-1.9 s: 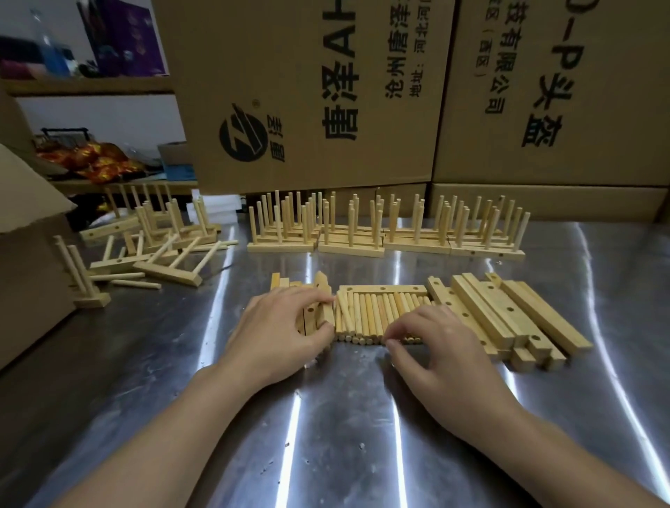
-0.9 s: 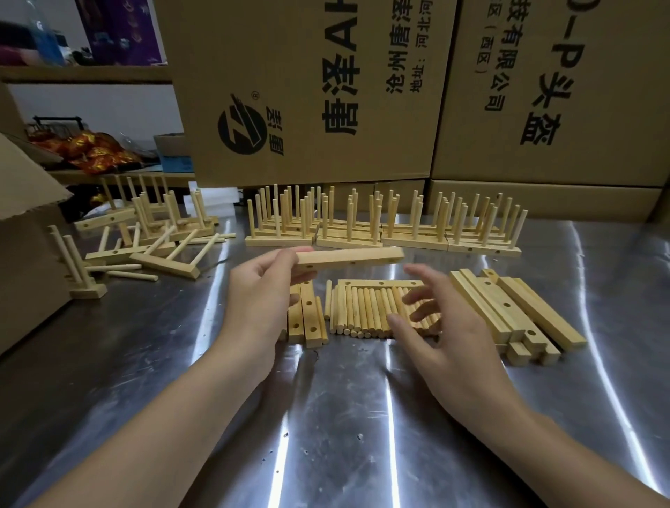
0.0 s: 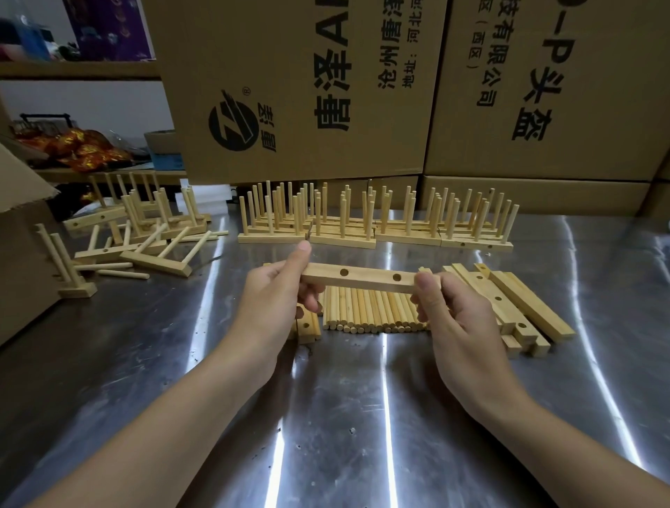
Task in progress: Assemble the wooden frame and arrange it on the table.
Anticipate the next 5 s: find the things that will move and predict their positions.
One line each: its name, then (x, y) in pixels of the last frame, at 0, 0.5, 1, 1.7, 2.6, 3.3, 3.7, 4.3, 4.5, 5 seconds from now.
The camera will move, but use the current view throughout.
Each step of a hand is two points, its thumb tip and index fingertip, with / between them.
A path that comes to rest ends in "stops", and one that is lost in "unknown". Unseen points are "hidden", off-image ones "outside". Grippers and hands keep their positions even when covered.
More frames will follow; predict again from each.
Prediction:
wooden bar with drilled holes: (361, 278) (371, 284) (380, 353) stops
thin wooden dowel: hidden hidden hidden hidden hidden (370, 269) (400, 284) (430, 275) (425, 280) (420, 278)
left hand: (303, 242)/(333, 280) (321, 264)/(328, 285) (292, 261)/(306, 275) (314, 275)/(311, 268) (340, 310)/(341, 291) (321, 256)/(344, 256) (368, 285)/(386, 280) (419, 319)/(425, 319) (416, 327)/(426, 318) (350, 333)/(346, 304)
right hand: (427, 275)/(418, 311) (411, 291)/(409, 288) (442, 299)/(434, 308) (469, 264)/(475, 299) (447, 276)/(454, 302) (418, 294)/(410, 279) (412, 291)/(407, 291) (432, 263)/(423, 290) (427, 270)/(420, 290) (422, 280)/(408, 288)

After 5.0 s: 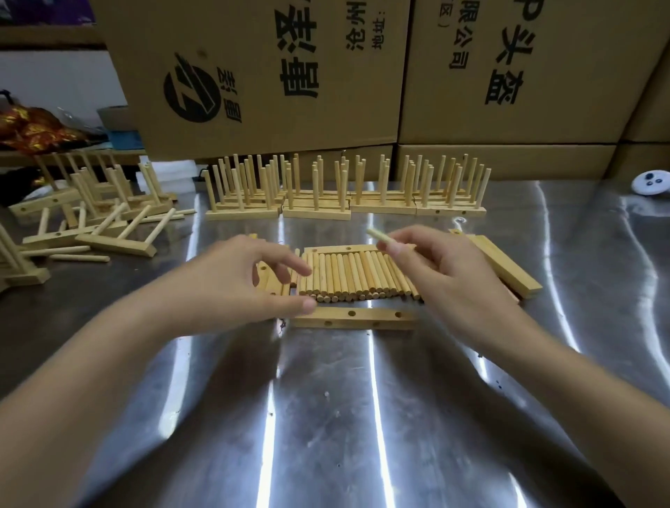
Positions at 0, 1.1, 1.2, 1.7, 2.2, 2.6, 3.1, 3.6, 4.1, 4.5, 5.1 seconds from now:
wooden bar with drilled holes: (353, 318) (357, 288) (359, 284) (310, 301) (340, 305) (330, 324) (315, 323) (317, 334) (305, 340) (308, 350) (265, 282)
thin wooden dowel: (389, 240) (371, 265) (374, 256) (367, 255) (366, 255) (356, 253) (348, 255) (348, 267) (348, 279) (344, 281) (279, 202)
left hand: (319, 299)/(316, 272) (322, 286)/(331, 262) (321, 272)/(329, 238) (308, 247)/(321, 225) (316, 251)/(329, 236) (332, 253)/(342, 246) (337, 237)/(340, 245) (333, 236)/(362, 286) (336, 245)/(344, 311) (336, 236)/(360, 297) (241, 221)/(286, 249)
right hand: (392, 242)/(378, 252) (372, 268)/(366, 268) (377, 260)/(367, 260) (378, 255)/(364, 265) (383, 255)/(358, 245) (367, 254)/(363, 254) (360, 252)/(349, 275) (358, 261)/(362, 283) (347, 279)/(348, 292) (348, 277)/(338, 300) (392, 278)/(389, 252)

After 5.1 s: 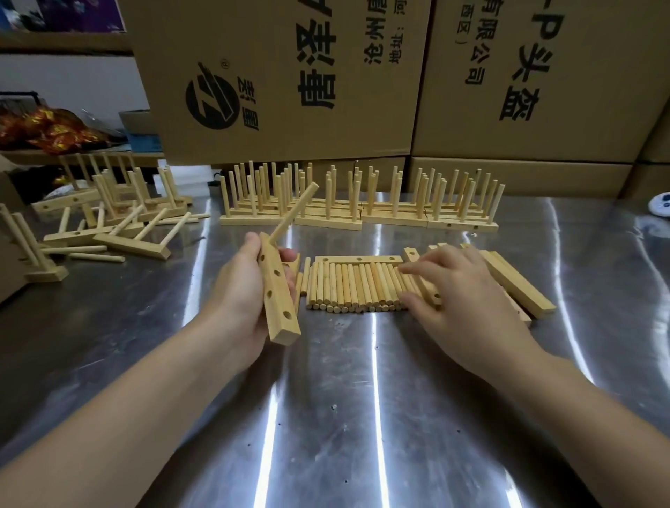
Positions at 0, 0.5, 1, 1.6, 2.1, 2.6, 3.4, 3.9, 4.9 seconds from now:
wooden bar with drilled holes: (277, 290) (287, 299) (289, 297) (297, 297) (297, 296) (313, 309) (326, 329) (327, 324) (316, 326)
thin wooden dowel: (294, 212) (314, 224) (305, 215) (308, 201) (315, 208) (344, 220) (383, 255) (390, 270) (374, 267)
thin wooden dowel: hidden hidden (398, 231) (369, 249) (362, 256) (390, 249) (375, 326) (335, 327) (333, 319)
left hand: (257, 229)/(299, 258) (270, 234)/(310, 264) (272, 236)/(318, 261) (288, 228)/(330, 256) (286, 231)/(324, 259) (308, 235)/(342, 273) (323, 235)/(358, 281) (324, 234)/(351, 283) (311, 229)/(336, 277)
right hand: (402, 291)/(401, 265) (404, 308)/(410, 287) (444, 226)/(428, 221) (416, 248)/(406, 232) (397, 262)/(397, 234) (415, 235)/(399, 242) (344, 324)/(353, 328) (348, 321)/(343, 352) (341, 308)/(342, 350)

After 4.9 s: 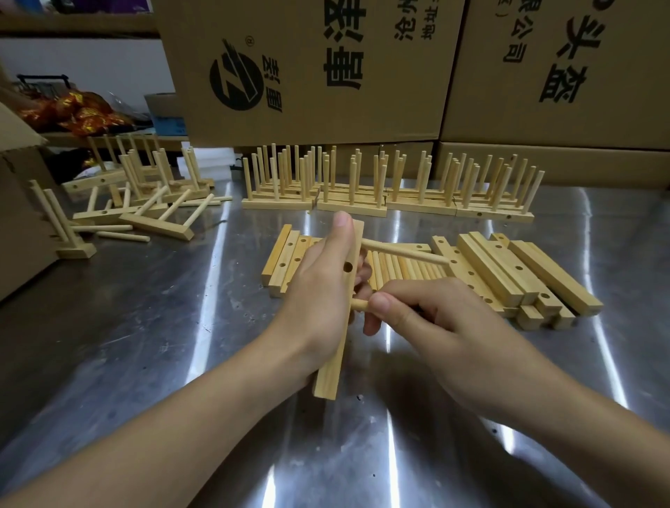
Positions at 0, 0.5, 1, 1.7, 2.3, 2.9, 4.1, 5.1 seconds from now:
wooden bar with drilled holes: (342, 312) (351, 337) (342, 312) (339, 309) (303, 277) (304, 279) (310, 282) (296, 281)
thin wooden dowel: (406, 252) (419, 254) (414, 258) (419, 254) (324, 199) (331, 206) (338, 214) (300, 163)
thin wooden dowel: (362, 306) (371, 311) (366, 309) (359, 307) (346, 240) (351, 246) (356, 256) (298, 211)
left hand: (341, 210)/(365, 263) (372, 212)/(380, 272) (367, 211)/(365, 272) (369, 200)/(370, 268) (267, 198)/(308, 230) (274, 198)/(311, 237) (280, 199)/(316, 242) (296, 228)/(309, 238)
right hand: (371, 294)/(371, 338) (376, 294)/(364, 337) (367, 307)/(347, 327) (369, 306)/(348, 329) (446, 285)/(438, 263) (423, 297)/(430, 274) (425, 294)/(428, 278) (429, 259)/(416, 244)

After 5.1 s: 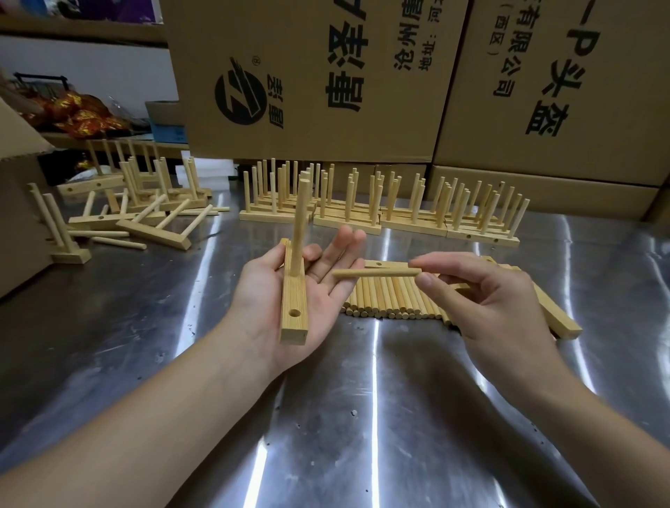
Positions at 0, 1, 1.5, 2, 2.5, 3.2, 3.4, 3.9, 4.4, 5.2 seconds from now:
wooden bar with drilled holes: (294, 295) (295, 294) (314, 311) (295, 294) (308, 300) (305, 292) (306, 295) (312, 293) (318, 294) (327, 303)
thin wooden dowel: (304, 183) (298, 201) (323, 214) (300, 169) (347, 217) (363, 231) (365, 234) (372, 237) (384, 243) (394, 252)
thin wooden dowel: (299, 228) (303, 229) (325, 245) (297, 223) (358, 258) (367, 286) (368, 292) (370, 292) (379, 296) (391, 306)
thin wooden dowel: (377, 272) (360, 287) (379, 305) (379, 302) (361, 340) (350, 357) (350, 360) (355, 353) (358, 359) (362, 370)
left hand: (296, 244)/(310, 255) (280, 234)/(301, 254) (306, 244)/(325, 266) (298, 232)/(315, 242) (299, 218)/(332, 254) (311, 201)/(346, 247) (311, 203)/(342, 252) (328, 212)/(346, 267) (334, 213)/(340, 273) (344, 213)/(352, 275)
right hand: (423, 280)/(412, 266) (396, 298)/(389, 300) (381, 315)/(370, 296) (388, 307)/(381, 304) (356, 334)/(334, 338) (335, 354)/(346, 386) (335, 356)/(345, 394) (337, 348)/(323, 365) (327, 355)/(320, 362) (334, 359)/(353, 384)

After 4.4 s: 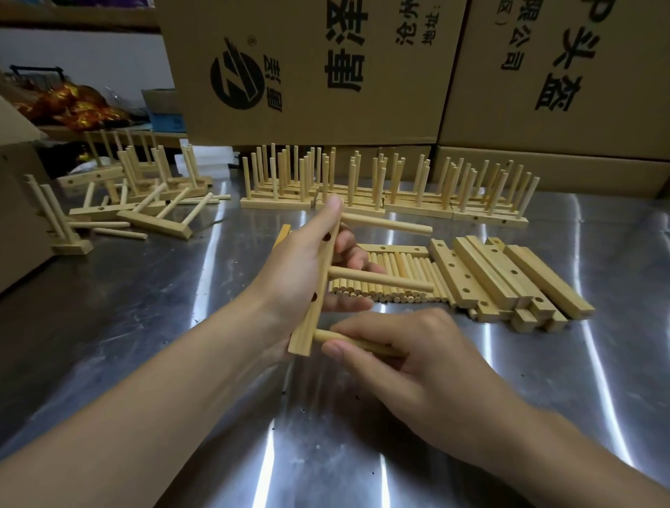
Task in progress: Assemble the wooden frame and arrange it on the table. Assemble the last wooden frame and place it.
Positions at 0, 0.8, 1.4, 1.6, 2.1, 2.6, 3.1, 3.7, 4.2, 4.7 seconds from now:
wooden bar with drilled holes: (318, 278) (328, 286) (316, 249) (350, 122) (430, 209) (408, 207) (428, 211) (413, 199) (431, 212) (428, 205)
thin wooden dowel: (386, 223) (397, 232) (325, 167) (350, 26) (403, 183) (384, 179) (386, 201) (380, 195) (410, 178) (405, 180)
thin wooden dowel: (382, 279) (395, 288) (362, 209) (410, 77) (434, 182) (413, 182) (412, 213) (408, 205) (437, 184) (433, 181)
thin wooden dowel: (361, 344) (366, 354) (402, 255) (456, 108) (468, 183) (444, 186) (445, 225) (440, 216) (467, 189) (462, 182)
left hand: (334, 195)/(342, 256) (345, 194)/(354, 258) (283, 188)/(329, 219) (341, 210)/(358, 231) (462, 315)/(428, 331) (459, 312)/(429, 332) (378, 258)/(362, 297) (378, 254)/(359, 294) stops
right hand: (330, 340)/(324, 347) (338, 344)/(357, 369) (355, 292)/(348, 292) (429, 216)/(417, 207) (470, 222)/(472, 225) (449, 216)/(455, 209) (502, 239)/(507, 229) (425, 240)/(419, 236) (477, 182)/(469, 183) (469, 180)/(462, 176)

